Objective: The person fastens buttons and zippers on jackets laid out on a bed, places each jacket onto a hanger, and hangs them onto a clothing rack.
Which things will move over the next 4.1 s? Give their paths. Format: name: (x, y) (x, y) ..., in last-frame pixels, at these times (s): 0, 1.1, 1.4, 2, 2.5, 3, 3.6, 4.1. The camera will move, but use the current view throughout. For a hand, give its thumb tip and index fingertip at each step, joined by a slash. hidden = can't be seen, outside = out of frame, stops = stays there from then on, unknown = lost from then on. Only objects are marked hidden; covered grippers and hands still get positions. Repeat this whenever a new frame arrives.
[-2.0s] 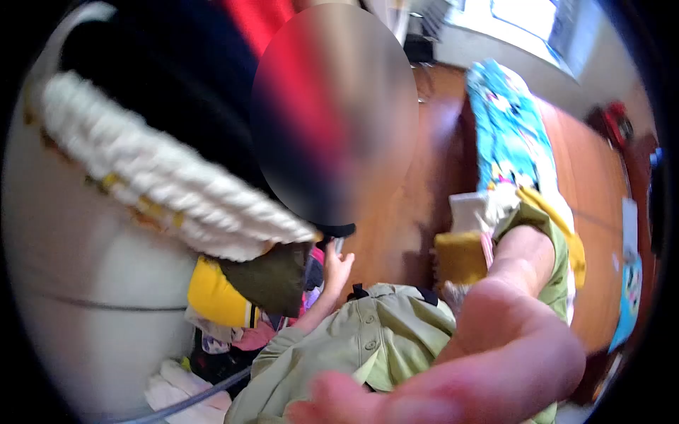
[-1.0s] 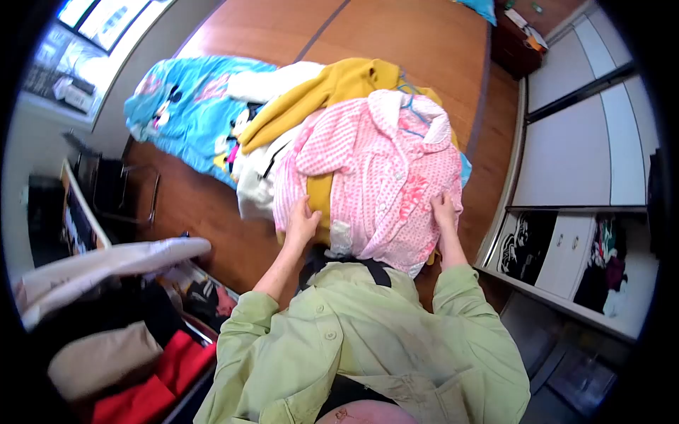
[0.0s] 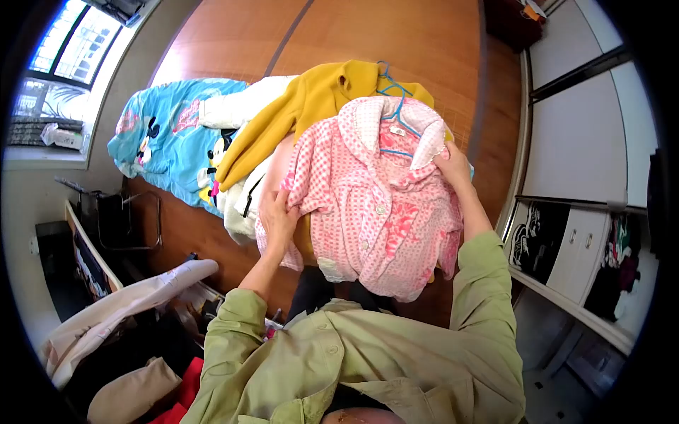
pink dotted jacket with blue hanger: (371, 196) (79, 236) (216, 188) (316, 177) (326, 165) (345, 173) (350, 183) (347, 177)

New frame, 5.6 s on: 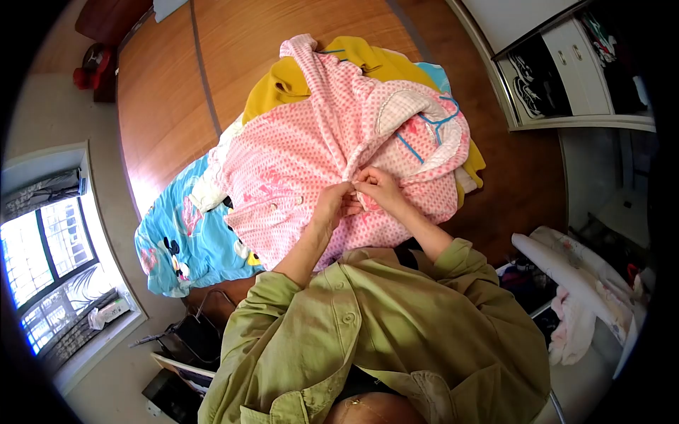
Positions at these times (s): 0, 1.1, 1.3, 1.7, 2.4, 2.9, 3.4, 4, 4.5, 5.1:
pink dotted jacket with blue hanger: (339, 159) (328, 171) (326, 170) (321, 184) (319, 188) (332, 188) (342, 192) (340, 174) (340, 171) (332, 173)
left hand: (350, 186)/(356, 192) (308, 197)/(306, 184) (305, 192)/(302, 184) (305, 213)/(303, 205) (299, 223)/(298, 214) (332, 210)/(342, 204) (319, 213)/(329, 206) (318, 204)/(325, 197) (327, 197)/(332, 187) (328, 200)/(331, 188)
right hand: (355, 185)/(359, 183) (352, 198)/(355, 194) (331, 188)/(335, 183) (322, 210)/(319, 200) (332, 201)/(336, 187) (339, 218)/(350, 201) (337, 220)/(342, 206) (329, 200)/(333, 202) (335, 185)/(338, 195) (333, 182)/(331, 185)

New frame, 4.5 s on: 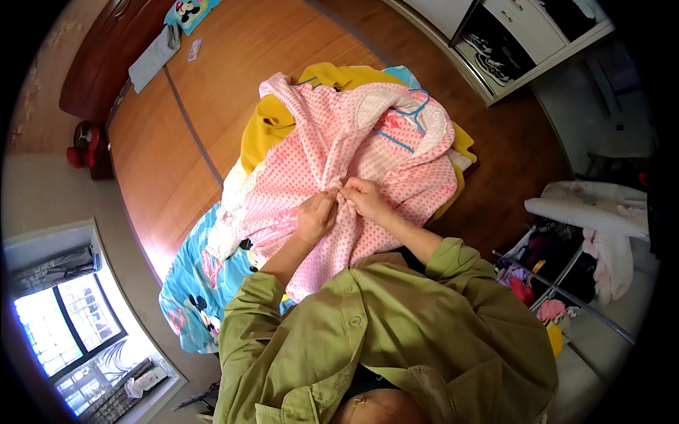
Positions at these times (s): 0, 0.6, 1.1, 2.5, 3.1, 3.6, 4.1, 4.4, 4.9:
pink dotted jacket with blue hanger: (339, 175) (333, 178) (327, 182) (339, 181) (347, 173) (351, 161) stops
left hand: (334, 202)/(336, 189) (336, 203)/(335, 190) (309, 217)/(294, 204) (310, 246)/(295, 236) (287, 234)/(280, 228) (359, 142)/(357, 138) (363, 150)/(360, 153) (370, 155)/(364, 160) (375, 176)/(370, 162)
right hand: (339, 189)/(344, 198) (336, 186)/(335, 190) (363, 164)/(370, 162) (412, 135)/(414, 133) (390, 150)/(389, 138) (377, 165)/(379, 159) (375, 163)/(375, 159) (373, 164)/(373, 158) (379, 167)/(377, 164)

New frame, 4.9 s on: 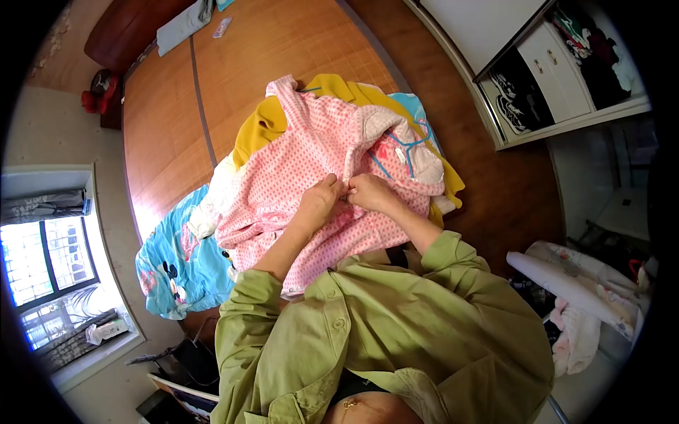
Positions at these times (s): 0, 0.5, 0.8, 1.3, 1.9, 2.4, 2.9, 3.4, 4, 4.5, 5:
pink dotted jacket with blue hanger: (327, 182) (322, 183) (316, 185) (302, 196) (299, 206) (282, 221) (292, 216) (296, 215) (280, 226) (286, 225) (279, 229)
left hand: (343, 205)/(341, 191) (343, 194)/(335, 184) (336, 192)/(333, 185) (337, 194)/(334, 187) (256, 231)/(248, 223) (222, 242)/(219, 240) (290, 239)/(286, 230) (284, 247)/(283, 234) (262, 241)/(267, 233) (273, 252)/(268, 242) (269, 245)/(262, 237)
right hand: (350, 197)/(350, 193) (346, 190)/(341, 181) (344, 190)/(342, 182) (342, 189)/(339, 182) (318, 232)/(311, 225) (301, 261)/(299, 255) (305, 256)/(308, 252) (309, 240)/(313, 233) (282, 243)/(285, 239) (276, 244)/(279, 242) (270, 244)/(264, 235)

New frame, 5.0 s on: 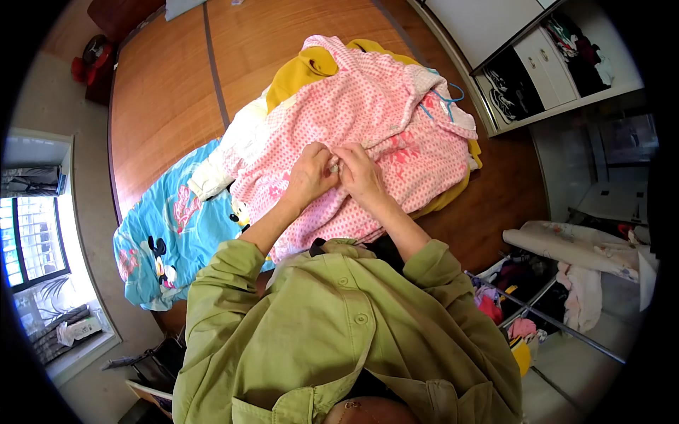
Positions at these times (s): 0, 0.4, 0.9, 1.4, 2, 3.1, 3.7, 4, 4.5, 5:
pink dotted jacket with blue hanger: (355, 146) (353, 144) (349, 138) (340, 142) (339, 146) (342, 148) (346, 145) (350, 141) (355, 136) (367, 143)
left hand: (335, 170)/(330, 158) (331, 163)/(327, 154) (324, 155)/(324, 148) (282, 158)/(280, 151) (303, 174)/(299, 163) (305, 191)/(304, 195) (312, 206)/(305, 196) (313, 205)/(305, 197) (307, 199)/(299, 191) (302, 194)/(302, 182)
right hand: (343, 163)/(338, 151) (340, 156)/(340, 152) (341, 150)/(337, 140) (318, 186)/(316, 182) (333, 168)/(330, 159) (315, 208)/(324, 205) (315, 196)/(315, 200) (313, 196)/(314, 203) (313, 197)/(311, 186) (309, 195)/(310, 187)

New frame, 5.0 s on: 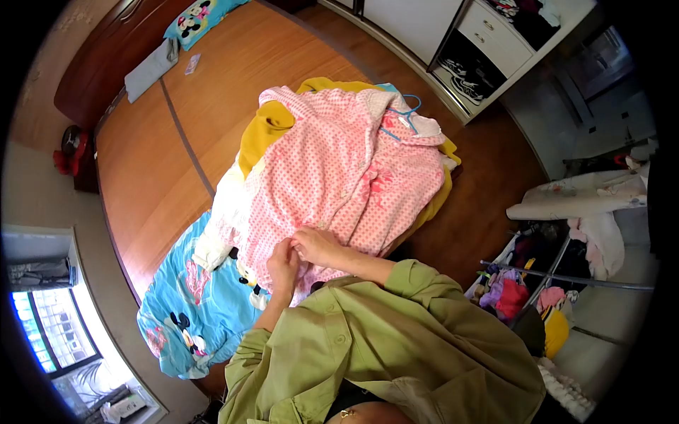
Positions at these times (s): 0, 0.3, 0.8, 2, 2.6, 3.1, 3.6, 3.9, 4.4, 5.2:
pink dotted jacket with blue hanger: (337, 185) (340, 183) (342, 180) outside (554, 423) (536, 415) (601, 330) (612, 346) (608, 363) hidden
left hand: (292, 250)/(290, 239) (275, 237)/(273, 229) (297, 241)/(289, 232) outside unknown
right hand: (299, 249)/(299, 241) (378, 192)/(377, 181) (419, 150)/(425, 142) (282, 354)/(156, 410) unknown

